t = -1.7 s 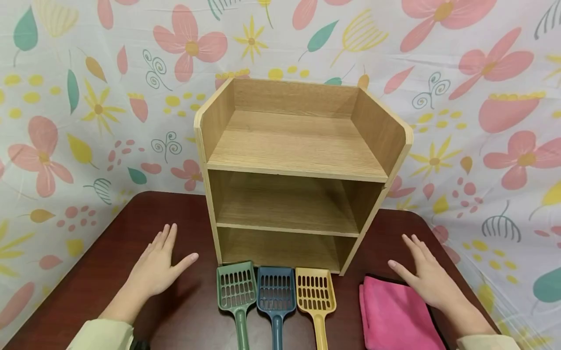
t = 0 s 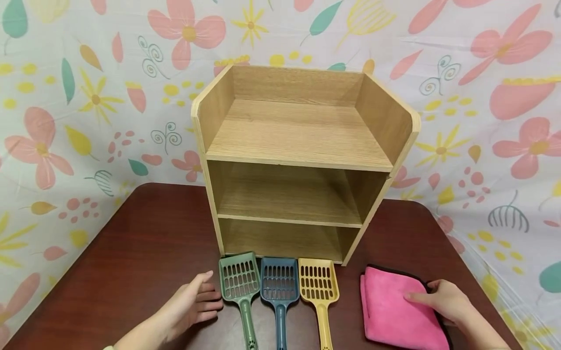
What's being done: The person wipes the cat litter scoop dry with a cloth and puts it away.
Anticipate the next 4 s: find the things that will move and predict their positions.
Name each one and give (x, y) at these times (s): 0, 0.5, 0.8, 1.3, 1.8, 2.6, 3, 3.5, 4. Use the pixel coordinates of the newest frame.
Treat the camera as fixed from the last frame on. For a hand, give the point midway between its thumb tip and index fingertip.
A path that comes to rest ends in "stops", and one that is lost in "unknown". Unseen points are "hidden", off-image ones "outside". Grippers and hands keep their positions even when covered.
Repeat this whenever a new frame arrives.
green litter scoop: (241, 287) (241, 287) (241, 287) (235, 291) (228, 288) (232, 274) (254, 264) (273, 263) (288, 273)
pink cloth with black trim: (401, 308) (400, 311) (401, 305) (400, 297) (395, 290) (388, 280) (385, 276) (367, 280) (330, 264)
left hand: (222, 281) (236, 299) (244, 301) (236, 312) (221, 307) (221, 292) (241, 279) (260, 270) (277, 277)
right hand: (423, 293) (421, 299) (416, 286) (416, 277) (413, 268) (408, 263) (406, 257) (392, 261) (341, 267)

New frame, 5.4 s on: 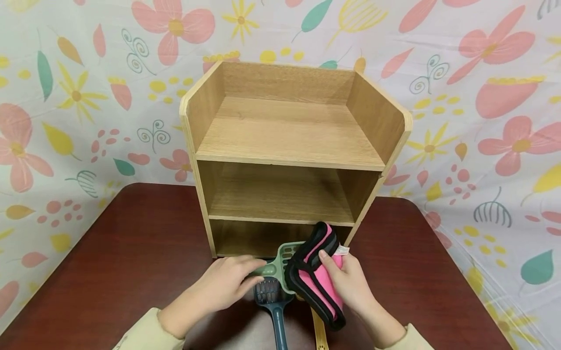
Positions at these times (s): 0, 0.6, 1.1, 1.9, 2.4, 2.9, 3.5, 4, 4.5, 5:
green litter scoop: (283, 269) (283, 282) (287, 283) (286, 285) (282, 276) (282, 263) (292, 262) (295, 260) (298, 263) (298, 257)
pink cloth with black trim: (318, 275) (316, 280) (314, 277) (311, 279) (317, 279) (315, 275) (317, 274) (322, 269) (331, 266) (320, 274)
left hand: (273, 271) (277, 273) (280, 273) (280, 274) (270, 270) (269, 267) (290, 280) (291, 287) (291, 282) (299, 284)
right hand: (331, 259) (309, 258) (306, 256) (304, 260) (314, 257) (324, 251) (321, 265) (334, 257) (344, 251) (327, 259)

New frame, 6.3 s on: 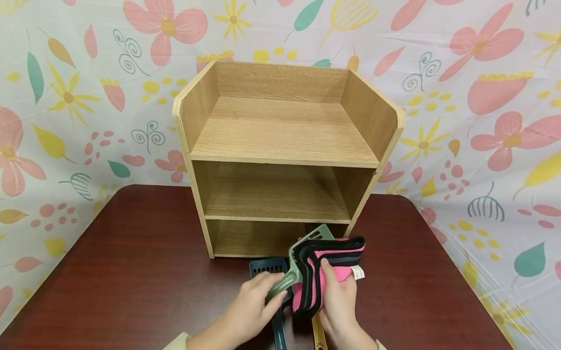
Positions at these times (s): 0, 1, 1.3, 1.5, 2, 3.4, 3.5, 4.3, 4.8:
green litter scoop: (296, 261) (292, 279) (291, 279) (288, 276) (286, 267) (281, 270) (282, 272) (283, 269) (282, 266)
pink cloth with black trim: (322, 269) (326, 285) (323, 280) (322, 278) (327, 267) (310, 261) (309, 263) (311, 265) (313, 260)
left hand: (294, 285) (283, 287) (280, 285) (278, 283) (271, 276) (278, 275) (279, 275) (276, 271) (275, 272)

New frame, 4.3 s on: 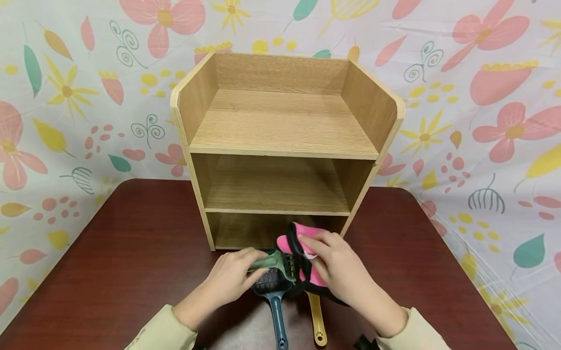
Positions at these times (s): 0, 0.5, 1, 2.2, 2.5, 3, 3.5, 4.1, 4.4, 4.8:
green litter scoop: (283, 262) (282, 259) (279, 262) (282, 246) (284, 250) (284, 262) (290, 263) (285, 262) (288, 261) (290, 258)
pink cloth with black trim: (310, 258) (312, 253) (306, 261) (309, 265) (322, 261) (313, 256) (319, 257) (315, 265) (320, 261) (326, 255)
right hand: (315, 246) (318, 247) (313, 251) (312, 261) (323, 257) (318, 255) (325, 253) (315, 257) (316, 256) (323, 249)

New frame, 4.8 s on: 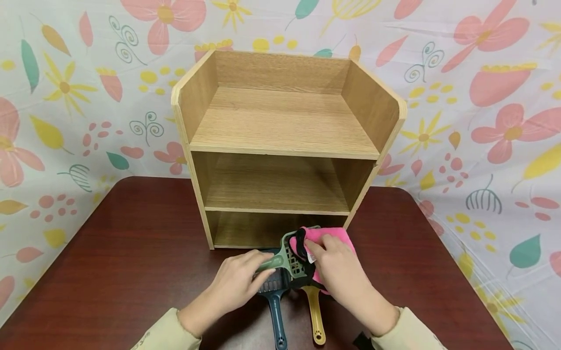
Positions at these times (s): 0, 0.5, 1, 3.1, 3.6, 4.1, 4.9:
green litter scoop: (290, 258) (284, 253) (290, 252) (294, 261) (305, 259) (298, 257) (286, 249)
pink cloth with black trim: (326, 255) (314, 262) (324, 260) (336, 265) (336, 280) (343, 272) (353, 264)
left hand: (284, 264) (282, 261) (279, 261) (276, 265) (282, 264) (279, 261) (262, 257)
right hand: (323, 249) (315, 257) (327, 257) (337, 236) (345, 240) unknown

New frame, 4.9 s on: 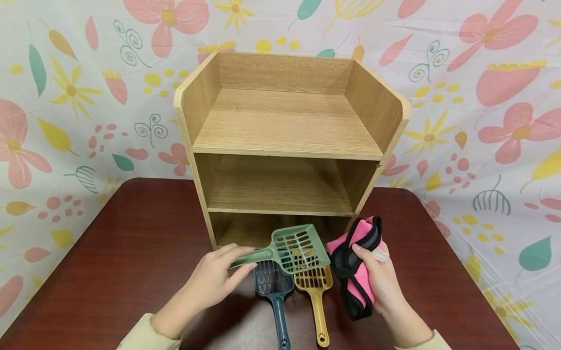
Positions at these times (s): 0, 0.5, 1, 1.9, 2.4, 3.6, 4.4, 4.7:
green litter scoop: (288, 251) (277, 238) (274, 234) (266, 184) (242, 122) (225, 123) (230, 110) (231, 106)
pink cloth with black trim: (357, 265) (355, 268) (355, 274) (357, 277) stops
left hand: (265, 258) (248, 249) (243, 246) (223, 199) (206, 145) (216, 164) (228, 136) (228, 130)
right hand: (368, 241) (372, 246) (376, 249) (386, 250) stops

